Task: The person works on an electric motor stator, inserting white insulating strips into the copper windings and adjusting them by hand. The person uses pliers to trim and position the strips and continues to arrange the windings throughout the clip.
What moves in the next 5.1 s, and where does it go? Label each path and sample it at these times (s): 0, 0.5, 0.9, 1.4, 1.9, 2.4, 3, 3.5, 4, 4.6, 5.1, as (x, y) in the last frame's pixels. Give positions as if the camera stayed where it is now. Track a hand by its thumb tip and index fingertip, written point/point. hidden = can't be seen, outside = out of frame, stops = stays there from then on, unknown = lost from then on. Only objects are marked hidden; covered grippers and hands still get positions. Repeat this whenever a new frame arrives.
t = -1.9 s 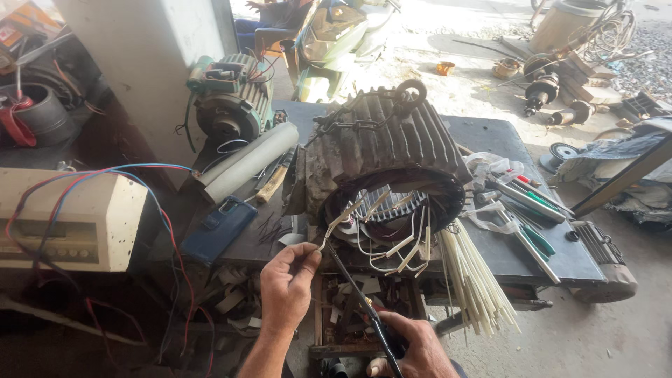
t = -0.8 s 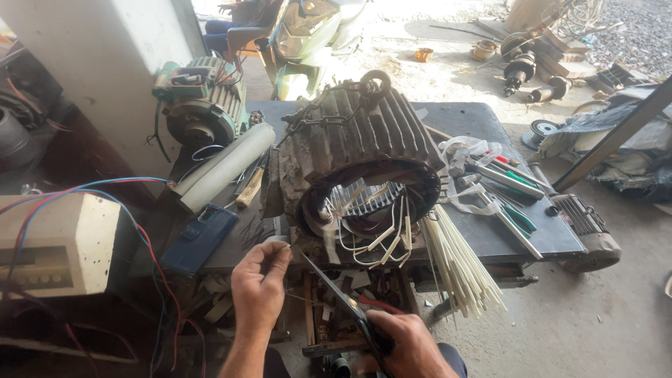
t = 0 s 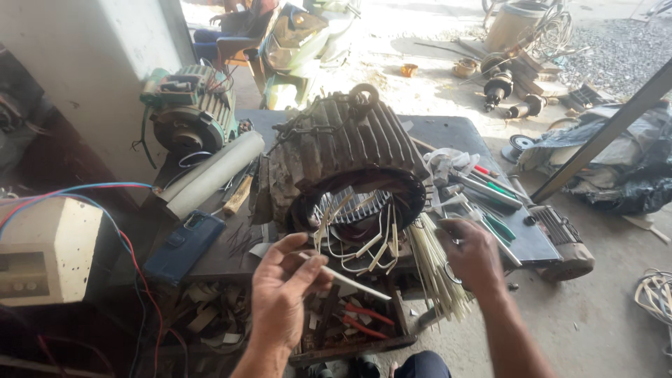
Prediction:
large black-handled scissors: (453, 252) (459, 239) stops
long thin white insulating sleeve: (344, 279) (427, 256) (426, 263) (387, 264) (386, 264) (386, 262) (383, 257) (381, 253) (379, 251) (376, 250) (375, 242)
left hand: (316, 260)/(309, 241) (354, 234)/(379, 234) (371, 224)/(374, 227) (369, 229)/(374, 237) stops
right hand: (439, 233)/(440, 222) (414, 258)/(412, 239) (432, 277)/(430, 260) (389, 269)/(391, 265) (387, 270)/(388, 269) (385, 267)/(388, 260) (384, 259)/(383, 259) (381, 258)/(384, 253) (380, 256)/(383, 255) (381, 255)/(372, 259) (375, 248)/(379, 246)

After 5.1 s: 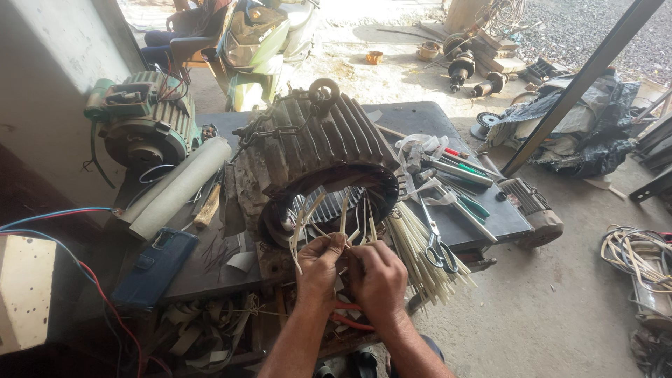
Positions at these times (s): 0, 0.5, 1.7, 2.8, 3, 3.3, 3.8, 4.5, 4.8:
large black-handled scissors: (436, 236) (436, 236) (463, 226) (436, 308) (451, 239) (428, 218) (426, 229) stops
long thin white insulating sleeve: (349, 247) (350, 247) (344, 250) (349, 265) (364, 288) (359, 323) (346, 276) (360, 274) (351, 280)
left hand: (340, 236)/(346, 242) (343, 237)/(348, 240) (346, 263)/(347, 258) (344, 263)/(348, 264) (364, 291)/(364, 292) (347, 296)/(348, 297) (340, 276)/(345, 270) (307, 226)/(326, 231) (322, 237)/(337, 241)
right hand: (349, 254)/(354, 250) (350, 253)/(353, 250) (453, 266)/(454, 239) (426, 337)/(427, 293) (430, 265)/(450, 257) (428, 229)/(427, 214) (358, 287)/(355, 278) (372, 287)/(374, 279) (355, 290)/(360, 287)

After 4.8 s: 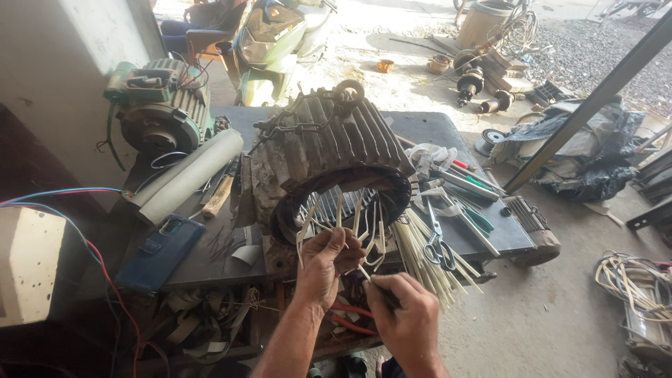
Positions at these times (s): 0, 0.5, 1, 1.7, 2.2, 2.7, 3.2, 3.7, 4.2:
long thin white insulating sleeve: (365, 274) (363, 264) (361, 263) (361, 261) (361, 260) (362, 258) (359, 258) (359, 257) (356, 253)
right hand: (370, 284)/(374, 281) (363, 271)/(367, 267) (362, 270)/(367, 267) (363, 269)/(367, 265) (367, 266)/(369, 262) (364, 267)/(368, 263) (362, 268)/(366, 263) (364, 266)/(368, 263) (360, 262)/(364, 258)

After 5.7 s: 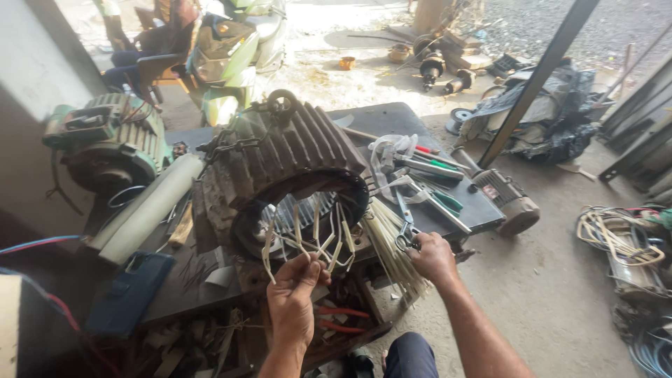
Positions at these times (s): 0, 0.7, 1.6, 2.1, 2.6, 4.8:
large black-handled scissors: (407, 223) (402, 231) (429, 275) (366, 318) (361, 311) (401, 213)
long thin white insulating sleeve: (318, 258) (319, 268) (306, 267) (301, 267) (299, 273) hidden
left hand: (316, 265)/(316, 255) (316, 268)/(320, 262) (303, 272)/(306, 265) (296, 272)/(300, 268) (291, 275)/(298, 274) (262, 310)/(262, 310)
right hand: (408, 249)/(416, 241) (405, 241)/(418, 235) (414, 325)/(408, 289) outside/(366, 323) (384, 352)/(361, 313) (390, 236)/(411, 216)

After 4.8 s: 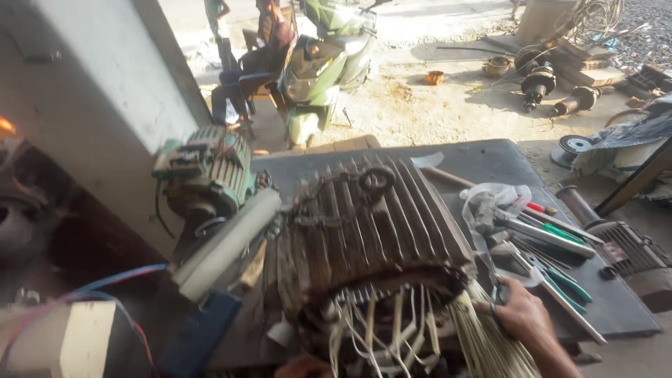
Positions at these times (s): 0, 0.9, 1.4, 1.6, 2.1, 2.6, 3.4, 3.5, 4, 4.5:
large black-handled scissors: (492, 278) (486, 299) (480, 319) stops
short thick cream insulating sleeve: hidden (268, 327) (292, 337) (304, 342) (347, 361) (338, 342) (336, 333) (336, 333) (335, 334) (323, 338)
left hand: (318, 369)/(317, 366) (268, 325)/(266, 316) outside/(297, 357) outside/(326, 350) outside/(349, 361) (340, 355)/(339, 346) (317, 349)/(333, 351) (317, 348)/(332, 352) (317, 343)/(329, 355) (318, 351)/(326, 342)
right hand: (474, 306)/(504, 281) (421, 364)/(416, 358) (343, 359)/(331, 340) (357, 356)/(337, 335) (380, 339)/(361, 333) (367, 336)/(342, 329) (373, 327)/(346, 314) (373, 326)/(345, 314) (365, 330)/(344, 317) (358, 345)/(326, 327)

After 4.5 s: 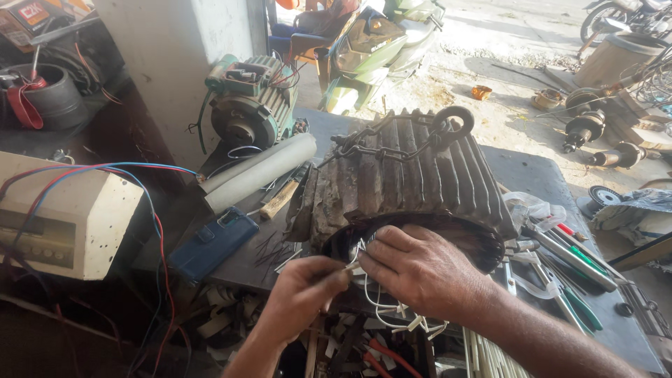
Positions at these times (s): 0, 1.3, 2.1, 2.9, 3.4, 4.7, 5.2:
short thick cream insulating sleeve: (353, 267) (363, 276) (358, 277) (347, 274) (366, 282) (393, 235) (389, 237)
left hand: (345, 278)/(350, 276) (351, 281)/(365, 279) (349, 288)/(358, 292) (342, 292)/(347, 256) (339, 294)/(344, 285) (355, 256)/(366, 239) (355, 257)/(366, 240)
right hand: (386, 279)/(362, 253) (386, 281)/(369, 262) (385, 286)/(366, 261) (368, 287)/(355, 278) (414, 268)/(395, 251) (435, 241)/(426, 233) (421, 242)/(412, 237)

